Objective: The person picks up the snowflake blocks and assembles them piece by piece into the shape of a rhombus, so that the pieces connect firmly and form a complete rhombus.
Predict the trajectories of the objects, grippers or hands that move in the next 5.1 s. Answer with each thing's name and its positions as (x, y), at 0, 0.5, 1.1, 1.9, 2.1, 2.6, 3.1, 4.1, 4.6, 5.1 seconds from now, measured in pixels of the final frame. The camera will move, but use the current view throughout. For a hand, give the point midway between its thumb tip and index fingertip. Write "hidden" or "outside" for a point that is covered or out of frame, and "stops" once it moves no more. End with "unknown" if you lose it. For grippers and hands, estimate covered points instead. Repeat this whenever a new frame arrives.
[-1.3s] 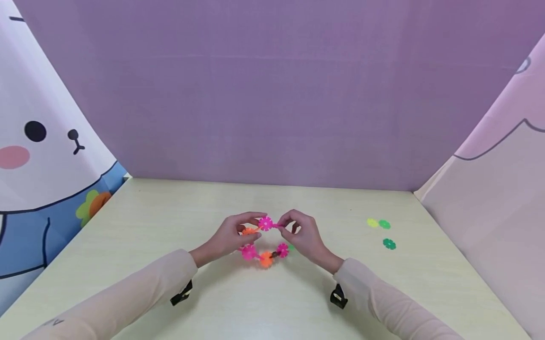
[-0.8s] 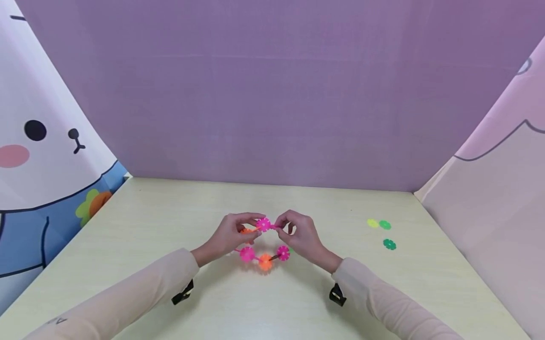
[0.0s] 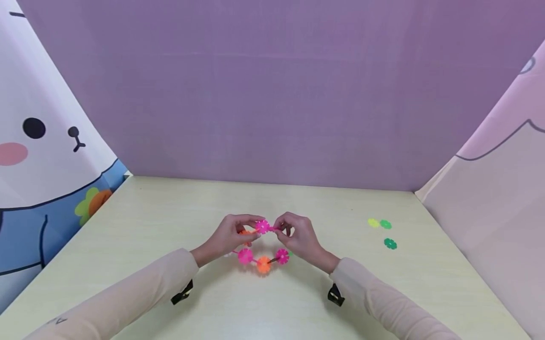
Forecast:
dark green snowflake block: (390, 244) (390, 244) (390, 244) (390, 244) (390, 244) (390, 244) (390, 244) (393, 245) (376, 236) (345, 231)
left hand: (260, 229) (260, 230) (259, 228) (253, 226) stops
right hand: (273, 230) (271, 230) (277, 229) (340, 231) (355, 234) (380, 240) (388, 245) (393, 241) (376, 232) (345, 229)

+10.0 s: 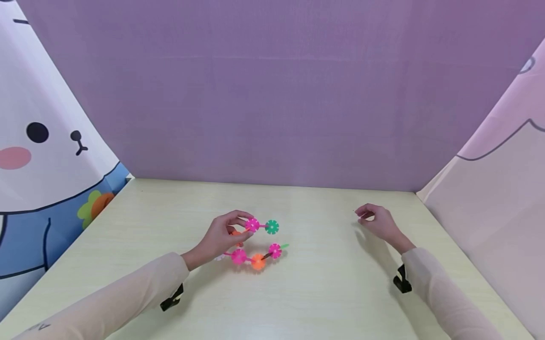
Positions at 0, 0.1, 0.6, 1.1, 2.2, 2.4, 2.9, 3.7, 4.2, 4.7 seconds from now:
yellow snowflake block: hidden hidden (374, 223) (374, 223) (374, 221) (371, 218) (350, 220) (305, 227) (289, 228) (286, 227)

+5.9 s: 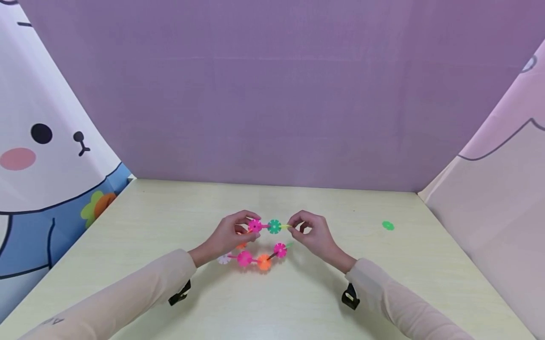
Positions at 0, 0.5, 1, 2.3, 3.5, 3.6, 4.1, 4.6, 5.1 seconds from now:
dark green snowflake block: (274, 227) (274, 227) (272, 227) (270, 226) (266, 223) stops
yellow snowflake block: (286, 227) (285, 227) (284, 226) (280, 224) (276, 220) stops
right hand: (287, 228) (286, 228) (285, 228) (280, 226) (347, 218) (355, 218) (381, 222) (387, 227) (387, 227)

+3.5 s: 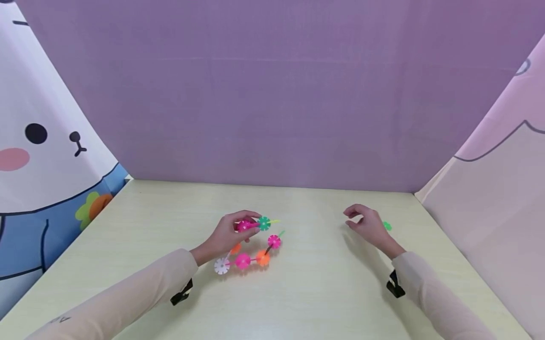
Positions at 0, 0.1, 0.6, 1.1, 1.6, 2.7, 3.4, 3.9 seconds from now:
light green snowflake block: (387, 226) (387, 226) (387, 226) (385, 225) (386, 225) (382, 225) (345, 222) (312, 223)
right hand: (345, 219) (352, 219) (379, 223) (384, 227) (384, 227) (382, 220) (344, 220) (313, 221)

